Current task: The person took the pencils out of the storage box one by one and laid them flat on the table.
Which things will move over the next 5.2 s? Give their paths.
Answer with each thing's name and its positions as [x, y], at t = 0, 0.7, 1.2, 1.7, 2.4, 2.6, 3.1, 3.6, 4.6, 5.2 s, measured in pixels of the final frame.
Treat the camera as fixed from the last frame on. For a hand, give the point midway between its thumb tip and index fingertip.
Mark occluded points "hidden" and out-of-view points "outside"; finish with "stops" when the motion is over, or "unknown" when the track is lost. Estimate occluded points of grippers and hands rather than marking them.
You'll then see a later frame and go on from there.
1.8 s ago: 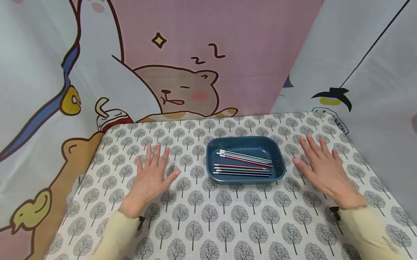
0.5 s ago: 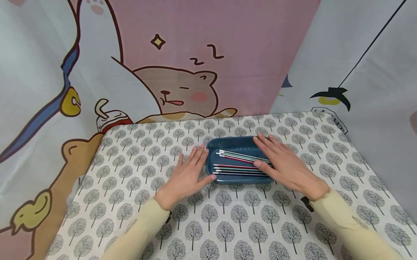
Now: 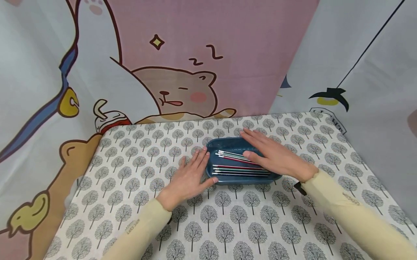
teal pencil: [243, 156] [243, 156] [243, 156] [243, 156] hidden hidden hidden [243, 154] [250, 141] [267, 136]
right hand: [247, 143] [231, 139] [229, 147] [233, 152] [234, 156] [234, 157] [234, 158] [235, 152] [242, 139] [259, 136]

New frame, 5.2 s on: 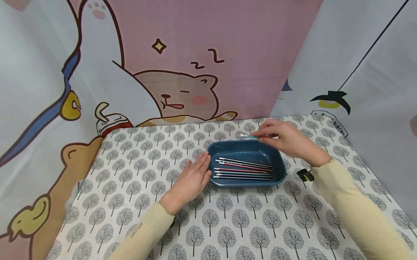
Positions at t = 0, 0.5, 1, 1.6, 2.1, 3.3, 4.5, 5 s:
teal pencil: [268, 139] [287, 142] [304, 148] [308, 157] [310, 163] stops
right hand: [261, 139] [279, 142] [296, 147] [300, 157] [297, 163] [298, 159] [276, 130] [247, 126]

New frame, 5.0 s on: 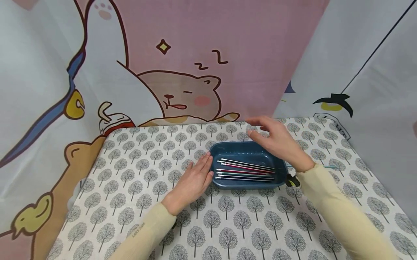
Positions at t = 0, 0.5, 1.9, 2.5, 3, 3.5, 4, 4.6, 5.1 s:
black pencil: [248, 164] [248, 164] [248, 164] [248, 165] [248, 165] [248, 163] [248, 157] [252, 151] [257, 149]
right hand: [250, 127] [232, 141] [236, 162] [238, 164] [238, 164] [237, 161] [238, 155] [242, 149] [248, 147]

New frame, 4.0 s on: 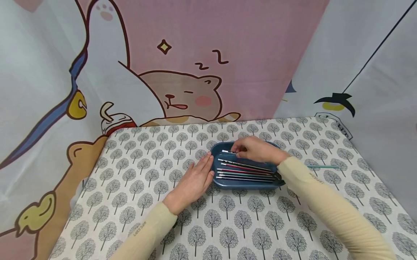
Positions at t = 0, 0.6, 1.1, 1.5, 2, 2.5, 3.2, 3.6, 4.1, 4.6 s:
black pencil: [249, 157] [252, 150] [258, 149] [263, 149] [272, 149] [281, 151] [292, 154] [299, 156] [308, 159] [316, 161]
right hand: [239, 155] [243, 148] [249, 146] [256, 148] [264, 147] [273, 148] [284, 152] [290, 155] [299, 159] [307, 161]

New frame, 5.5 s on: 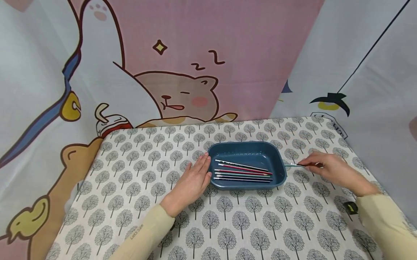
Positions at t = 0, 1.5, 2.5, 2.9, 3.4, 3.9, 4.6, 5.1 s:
right hand: [308, 167] [299, 172] [297, 172] [298, 173] [304, 167] [303, 158] [268, 150] [244, 145]

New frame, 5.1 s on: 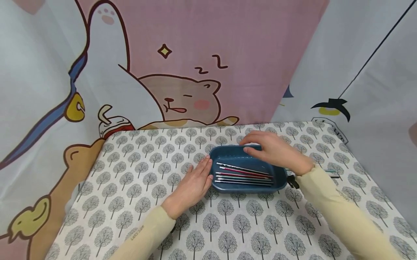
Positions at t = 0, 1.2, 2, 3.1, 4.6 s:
right hand: [246, 148] [232, 162] [236, 167] [237, 169] [240, 161]

